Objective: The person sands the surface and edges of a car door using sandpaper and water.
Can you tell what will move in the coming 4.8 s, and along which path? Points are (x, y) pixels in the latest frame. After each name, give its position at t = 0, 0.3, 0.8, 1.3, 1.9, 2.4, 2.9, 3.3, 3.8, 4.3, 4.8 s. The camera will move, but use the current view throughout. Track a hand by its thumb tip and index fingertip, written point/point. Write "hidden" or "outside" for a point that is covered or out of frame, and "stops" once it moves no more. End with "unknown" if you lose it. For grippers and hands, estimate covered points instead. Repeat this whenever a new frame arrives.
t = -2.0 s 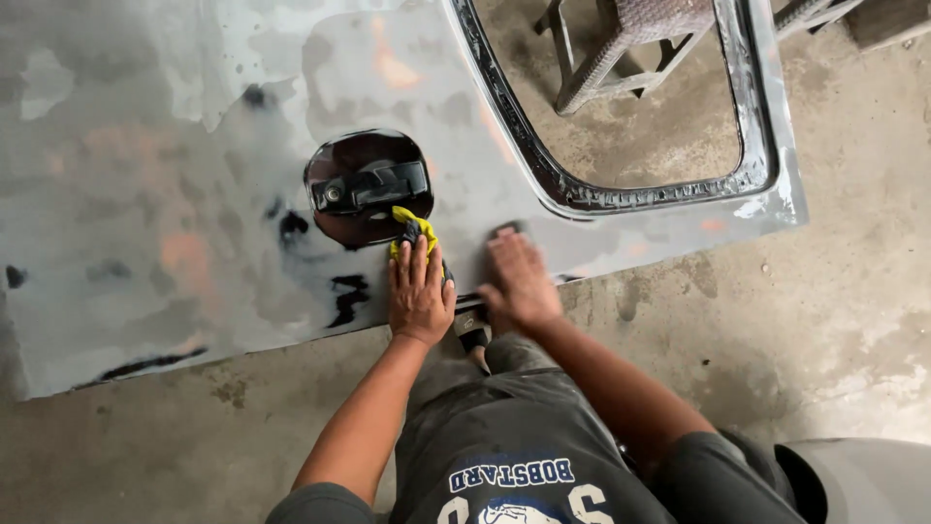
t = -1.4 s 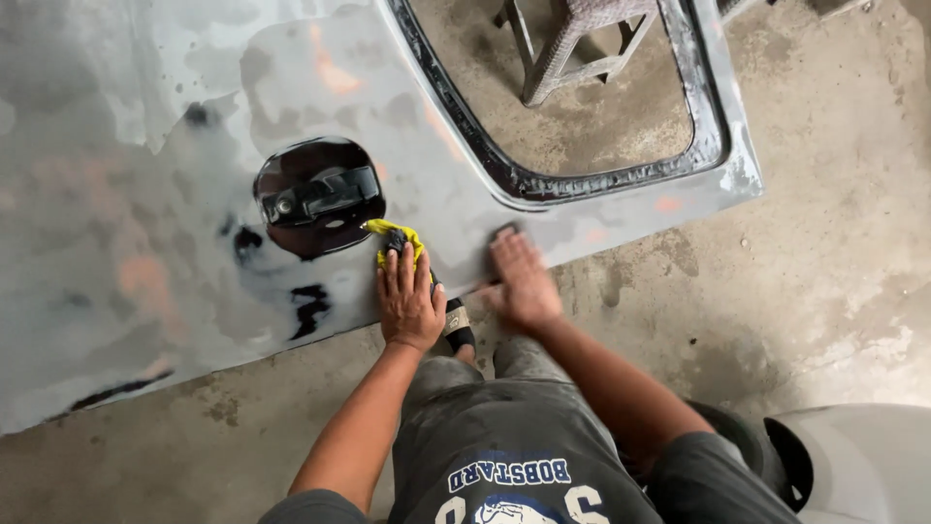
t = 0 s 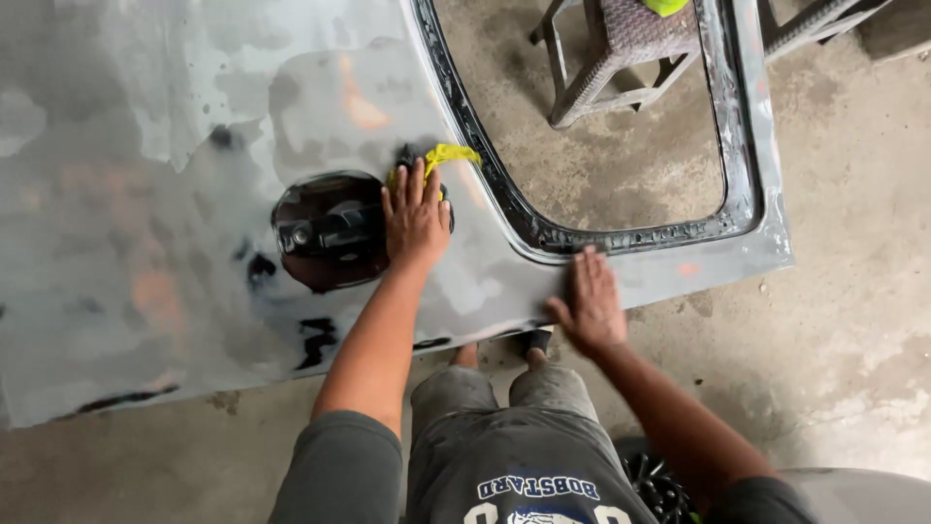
yellow and dark gray rag: (425, 172) (418, 275) (364, 285) (363, 286) (363, 288) (366, 291) (364, 289) (363, 286) (425, 225) (392, 124) (395, 111)
dark folded sandpaper: (588, 259) (480, 255) (430, 280) (424, 251) (417, 253) (438, 211) (459, 196) (437, 250) (492, 217) (467, 153) (482, 187)
left hand: (451, 203)/(443, 167) (433, 323)/(429, 287) (385, 318)/(376, 283) (386, 319)/(378, 285) (387, 322)/(378, 287) (387, 322)/(378, 287) (387, 321)/(377, 287) (385, 319)/(376, 286) (450, 259)/(443, 222) (425, 149)/(401, 114) (432, 132)/(391, 93)
right hand: (550, 298)/(583, 253) (466, 310)/(471, 261) (428, 346)/(420, 291) (419, 320)/(414, 262) (417, 319)/(405, 269) (418, 270)/(431, 215) (445, 247)/(453, 192) (431, 313)/(426, 261) (487, 251)/(486, 215) (465, 189)/(462, 147) (485, 209)/(483, 160)

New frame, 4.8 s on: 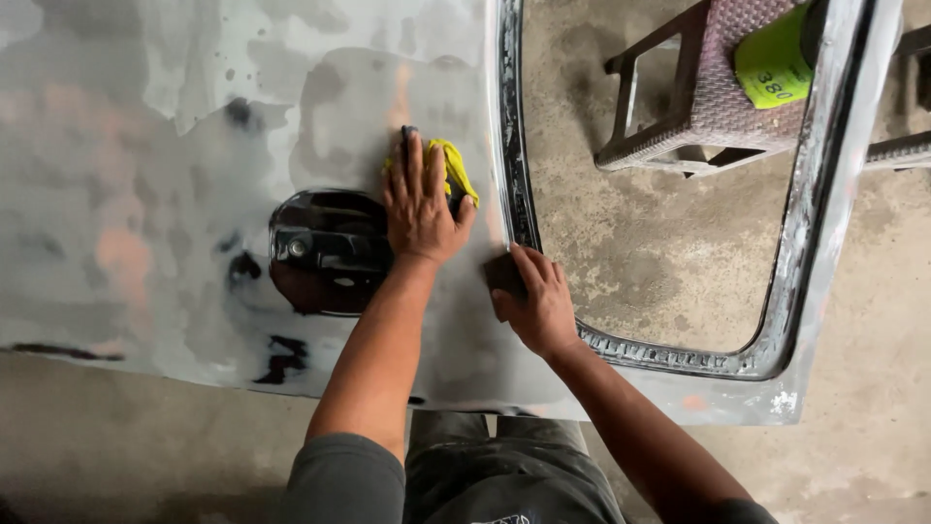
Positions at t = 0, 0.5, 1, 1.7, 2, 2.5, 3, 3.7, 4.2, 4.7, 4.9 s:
dark folded sandpaper: (503, 274) (538, 245) (530, 214) (534, 228) (519, 172) (520, 159) (518, 156) (515, 114) (513, 133) (522, 195) (511, 138)
right hand: (499, 298)/(514, 246) (532, 257)/(549, 213) (524, 217)/(529, 191) (528, 233)/(521, 221) (520, 178)/(512, 165) (518, 167)/(510, 154) (519, 158)/(512, 145) (519, 119)/(510, 105) (518, 138)/(507, 122) (527, 197)/(516, 181) (513, 141)/(504, 127)

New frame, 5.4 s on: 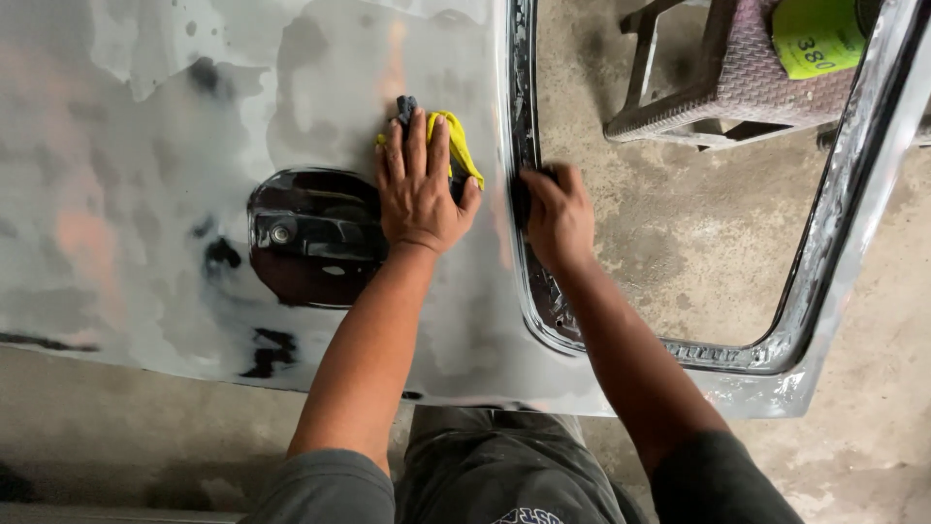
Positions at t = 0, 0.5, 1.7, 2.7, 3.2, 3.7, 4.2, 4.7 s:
dark folded sandpaper: (529, 189) (540, 259) (532, 237) (539, 265) (540, 274) (546, 243) (547, 246) (544, 258)
right hand: (537, 191)/(524, 172) (546, 267)/(534, 246) (539, 253)/(522, 228) (543, 274)/(531, 254) (545, 284)/(534, 265) (533, 256)/(566, 213) (532, 253)/(554, 224) (537, 260)/(546, 242)

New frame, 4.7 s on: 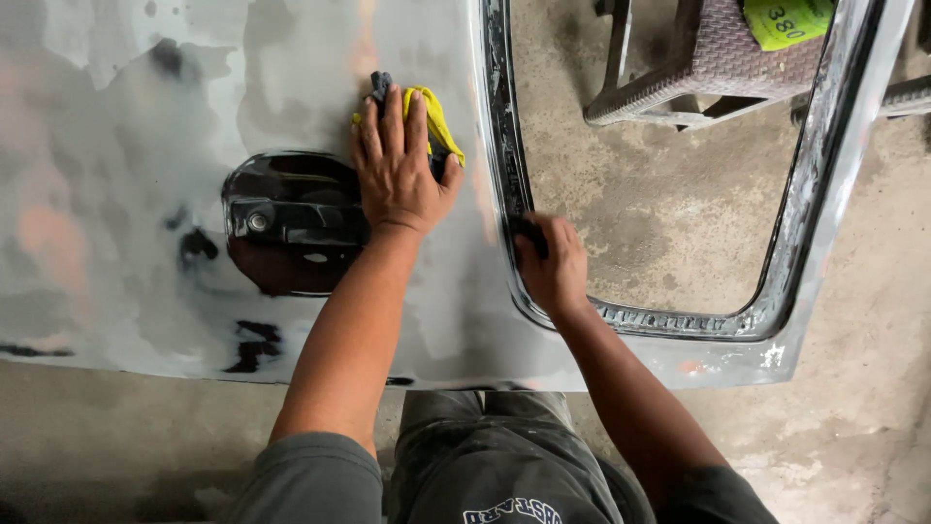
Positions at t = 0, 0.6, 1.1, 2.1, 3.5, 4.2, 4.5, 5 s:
yellow and dark gray rag: (410, 119) (412, 119) (412, 120) (415, 123) (409, 118) (415, 128) (486, 271) (314, 328)
dark folded sandpaper: (528, 234) (527, 210) (540, 256) (535, 238) (539, 262) (545, 283) (555, 285) (501, 315)
left hand: (451, 155)/(414, 91) (452, 156)/(415, 92) (454, 156)/(417, 92) (454, 158)/(417, 94) (453, 157)/(416, 91) (457, 168)/(431, 106) (505, 318)/(511, 270) (347, 355)/(321, 318)
right hand: (521, 237)/(529, 218) (517, 213)/(532, 197) (529, 255)/(540, 244) (527, 237)/(532, 225) (527, 262)/(535, 252) (540, 286)/(546, 274) (551, 287)/(560, 274) (492, 323)/(505, 297)

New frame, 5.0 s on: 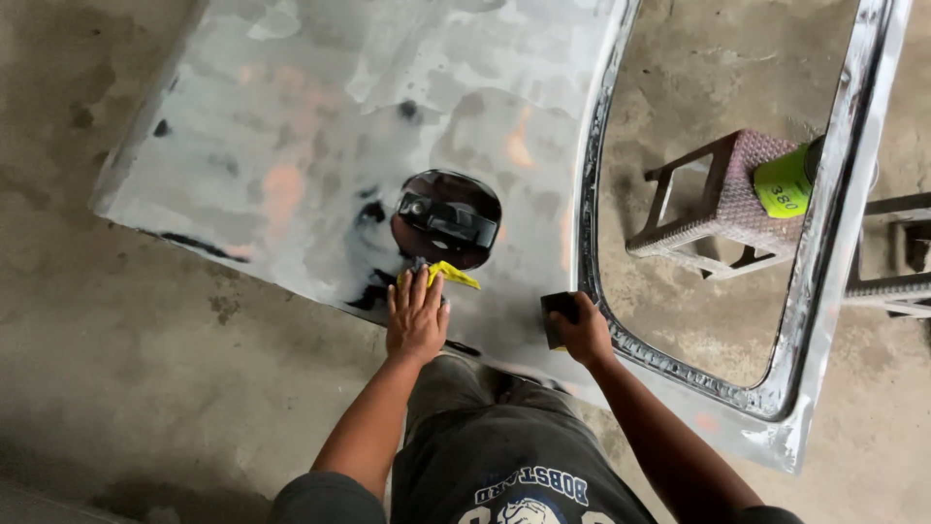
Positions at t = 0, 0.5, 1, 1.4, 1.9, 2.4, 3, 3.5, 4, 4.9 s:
yellow and dark gray rag: (431, 277) (372, 260) (281, 238) (282, 236) (273, 228) (261, 215) (271, 164) (340, 95) (440, 150) (298, 166)
dark folded sandpaper: (560, 313) (544, 296) (324, 271) (481, 312) (307, 266) (349, 241) (368, 145) (404, 134) (476, 194) (330, 205)
left hand: (446, 304)/(437, 272) (378, 291)/(378, 259) (290, 270)/(281, 233) (288, 272)/(283, 235) (278, 257)/(274, 224) (261, 248)/(260, 212) (276, 187)/(270, 156) (352, 118)/(341, 86) (431, 183)/(448, 156) (321, 205)/(328, 205)
right hand: (553, 316)/(565, 302) (538, 313)/(547, 293) (295, 307)/(319, 269) (449, 326)/(482, 304) (302, 311)/(301, 268) (315, 272)/(347, 239) (327, 176)/(353, 151) (403, 158)/(407, 142) (494, 196)/(495, 188) (310, 212)/(332, 188)

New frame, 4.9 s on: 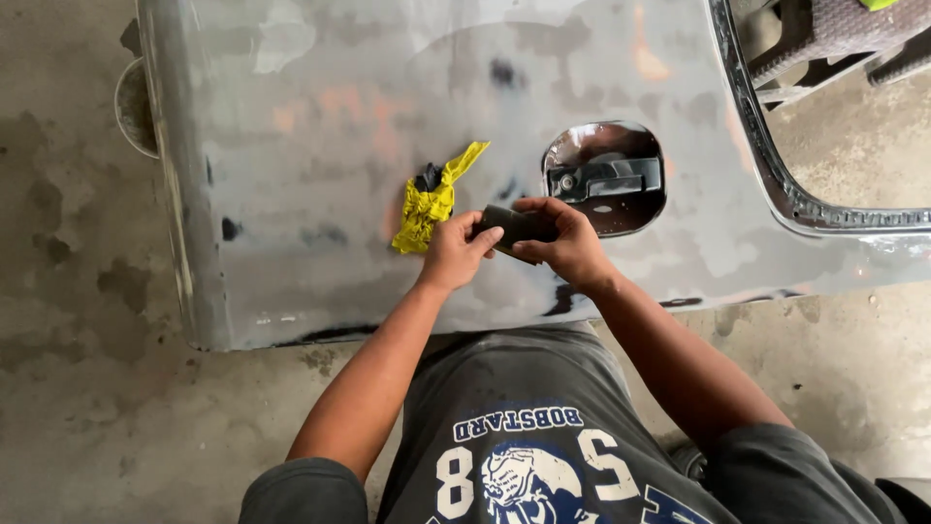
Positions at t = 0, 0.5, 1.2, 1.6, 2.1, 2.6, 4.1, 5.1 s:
yellow and dark gray rag: (429, 199) (429, 199) (440, 188) (441, 180) (437, 183) (440, 194) (372, 210) (407, 221)
dark folded sandpaper: (516, 229) (502, 249) (488, 182) (482, 152) (464, 146) (478, 182) (453, 266) (451, 213)
left hand: (500, 233)/(498, 228) (481, 247)/(488, 240) (465, 211)/(438, 172) (460, 199)/(437, 166) (459, 196)/(435, 163) (458, 201)/(435, 164) (393, 221)/(362, 196) (437, 253)/(410, 222)
right hand: (518, 249)/(517, 209) (507, 278)/(514, 223) (613, 138)/(612, 112) (511, 194)/(486, 160) (484, 194)/(464, 160) (510, 219)/(484, 190) (490, 299)/(459, 279) (474, 249)/(451, 226)

